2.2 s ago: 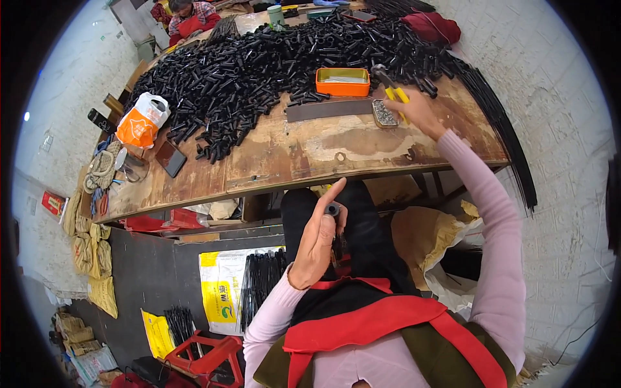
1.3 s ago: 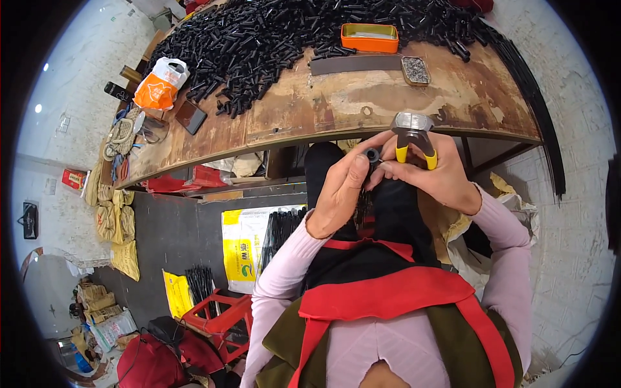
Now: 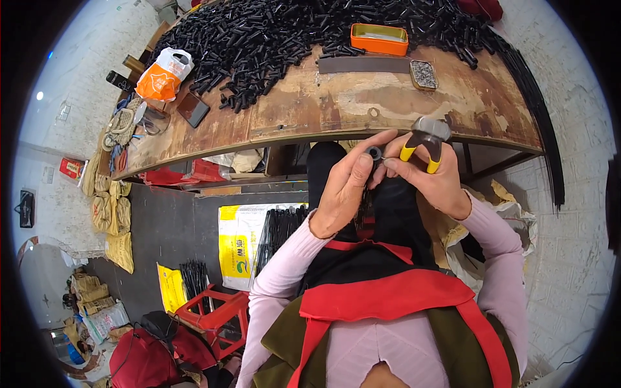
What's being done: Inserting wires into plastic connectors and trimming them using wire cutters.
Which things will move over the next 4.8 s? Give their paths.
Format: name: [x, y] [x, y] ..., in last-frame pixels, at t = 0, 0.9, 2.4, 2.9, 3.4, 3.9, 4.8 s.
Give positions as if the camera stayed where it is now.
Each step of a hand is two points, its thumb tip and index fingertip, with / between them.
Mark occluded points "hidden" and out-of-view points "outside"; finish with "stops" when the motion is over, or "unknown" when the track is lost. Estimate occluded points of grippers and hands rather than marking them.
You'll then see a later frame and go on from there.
yellow-handled wire cutters: [427, 144] [429, 144] [417, 178] [415, 183] [418, 193] [476, 98] [473, 119]
black rib assembly with plastic connector: [370, 178] [369, 179] [373, 176] [366, 179] [370, 192] hidden hidden
left hand: [366, 154]/[389, 137] [368, 155]/[389, 136] [366, 147]/[386, 148] [362, 162]/[376, 171] [372, 170]/[386, 175] unknown
right hand: [390, 167]/[389, 161] [392, 165]/[389, 160] [418, 193]/[417, 191] [412, 198]/[421, 210] [417, 208]/[416, 205] [481, 104]/[485, 94] [473, 108]/[474, 103]

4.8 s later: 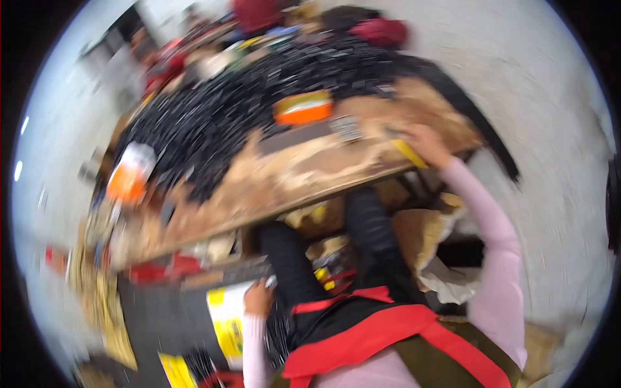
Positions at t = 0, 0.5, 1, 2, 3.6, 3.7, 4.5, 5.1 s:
bundle of thin black ribs: hidden hidden [454, 92] [458, 99] [228, 152] [203, 162] [223, 154] [242, 124]
left hand: [273, 288]/[267, 280] [341, 274]/[344, 258] [361, 267]/[361, 252] [353, 275]/[352, 255] [234, 164]/[249, 164] [211, 161]/[220, 160] [229, 171]/[241, 163] [218, 183]/[234, 173]
right hand: [402, 137]/[402, 132] [455, 109]/[454, 110] [472, 103]/[473, 101] [471, 89]/[474, 92] [245, 108]/[252, 119] [271, 75]/[277, 87] [220, 106]/[242, 114] [223, 63]/[226, 65]

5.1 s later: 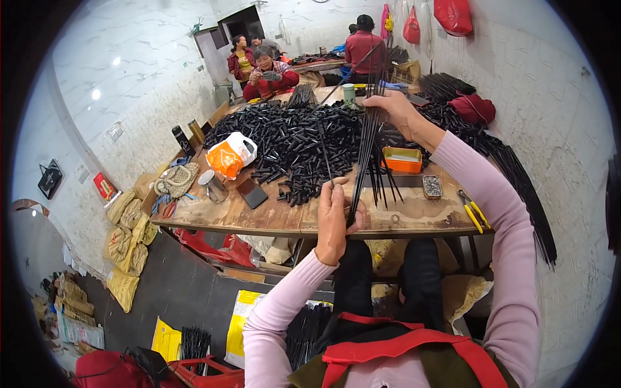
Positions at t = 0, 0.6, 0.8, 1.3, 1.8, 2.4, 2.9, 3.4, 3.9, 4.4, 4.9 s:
bundle of thin black ribs: [367, 150] [384, 148] [385, 173] [387, 189] [388, 188] [393, 194] [387, 229] [392, 196] [393, 195] [397, 180] [394, 186]
left hand: [338, 185]/[349, 183] [365, 195]/[373, 196] [377, 213]/[385, 213] [393, 202]/[403, 202] [392, 198]/[400, 197] [390, 195]/[404, 195] [369, 185]/[387, 191] [387, 196]/[389, 189] [391, 201]/[393, 193] [403, 211]/[404, 186] [399, 195]/[400, 178]
right hand: [363, 100]/[364, 103] [411, 78]/[402, 92] [380, 88]/[369, 96] [377, 122]/[364, 126] [386, 136]/[371, 137] [387, 161]/[372, 162] [387, 264]/[381, 259] [382, 232]/[378, 227] [388, 238]/[384, 229] [404, 158]/[404, 158] [412, 158]/[407, 152]

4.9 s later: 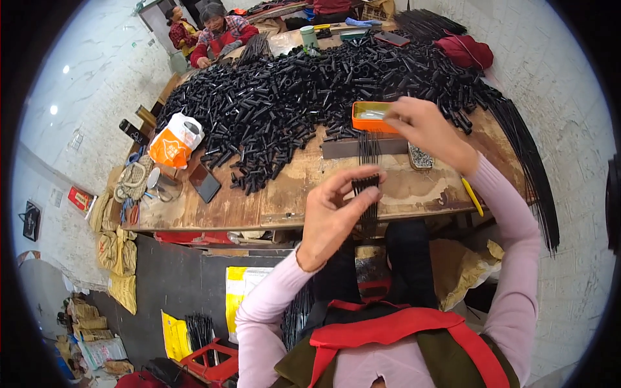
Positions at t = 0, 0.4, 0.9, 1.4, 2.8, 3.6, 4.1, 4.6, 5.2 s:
bundle of thin black ribs: [368, 179] [368, 193] [367, 195] [368, 195] [366, 199] [368, 186] stops
thin silver wire: [385, 118] [383, 171] [387, 174] [384, 182] [380, 186] [365, 185] [377, 240] [374, 250] [376, 248]
left hand: [375, 193]/[377, 165] [370, 181]/[375, 165] [367, 180]/[372, 166] [371, 190]/[377, 175] [364, 193]/[372, 177] [366, 230]/[370, 192] [375, 226]/[388, 193] [367, 215]/[387, 194] unknown
right hand: [395, 124]/[387, 115] [424, 192]/[390, 172] [426, 191]/[401, 166] [414, 191]/[397, 180] [425, 198]/[406, 182] [415, 158]/[414, 151] [383, 114]/[384, 111] [385, 110]/[384, 108] [389, 141]/[384, 137]

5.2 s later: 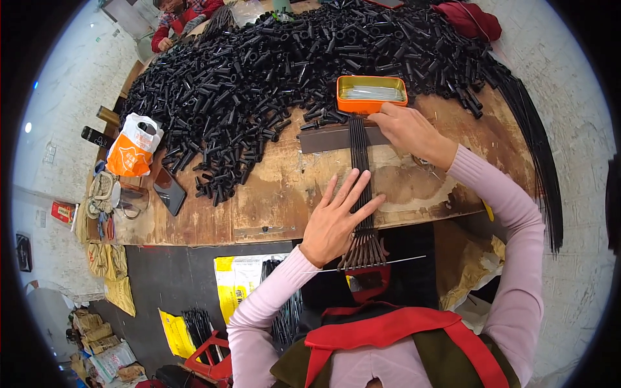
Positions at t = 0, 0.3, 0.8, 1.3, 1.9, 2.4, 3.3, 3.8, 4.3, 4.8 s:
bundle of thin black ribs: [363, 189] [363, 190] [362, 191] [360, 189] [362, 223] [362, 223] [362, 225] [362, 225] [365, 203] [401, 236]
thin silver wire: [371, 260] [372, 259] [374, 258] [373, 252] [357, 332] [352, 336] [351, 341] [353, 339] [373, 236] [412, 20]
thin silver wire: [369, 117] [363, 117] [366, 116] [344, 118] [345, 128] [345, 127] [344, 129] [342, 128] [354, 130] [403, 324]
thin silver wire: hidden hidden hidden hidden [364, 90] [369, 120] [354, 122] [351, 121] [357, 125] [409, 318]
right hand: [384, 126]/[377, 121] [380, 126]/[370, 116] [384, 118]/[383, 111] [375, 115]/[370, 110] [376, 88]/[374, 86] [389, 125]/[375, 118] [378, 123]/[370, 118] [383, 118]/[380, 112] [365, 258]/[352, 244] outside/[400, 30]

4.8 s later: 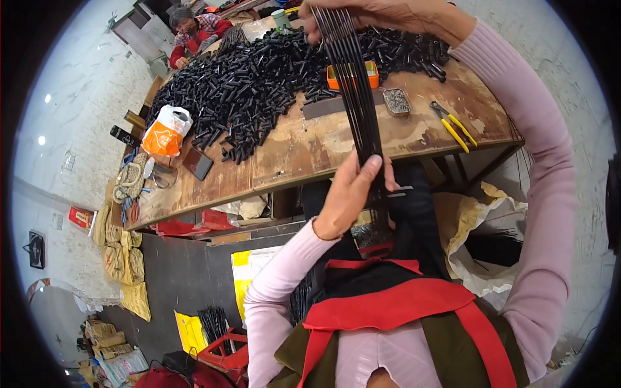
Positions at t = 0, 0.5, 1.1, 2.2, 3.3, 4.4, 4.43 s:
bundle of thin black ribs: [361, 112] [416, 115] [363, 180] [362, 179] [367, 200] [377, 269] [377, 270]
thin silver wire: [388, 196] hidden hidden hidden hidden [347, 202] [347, 202]
thin silver wire: [392, 189] hidden hidden hidden hidden [346, 195] [346, 196]
black plastic connectors: hidden hidden hidden [289, 54] [356, 142] [303, 212] [302, 213]
left hand: [380, 154]/[388, 162] [329, 93]/[296, 60] [376, 243]/[375, 232] [297, 70]/[297, 68] [370, 154]/[377, 144] [308, 204]/[316, 200] [309, 204]/[317, 200]
right hand: outside/[327, 14] [332, 51]/[337, 50] [365, 196]/[359, 202] [363, 192]/[355, 190] [376, 179]/[352, 194] [353, 237]/[350, 235] [352, 236]/[350, 235]

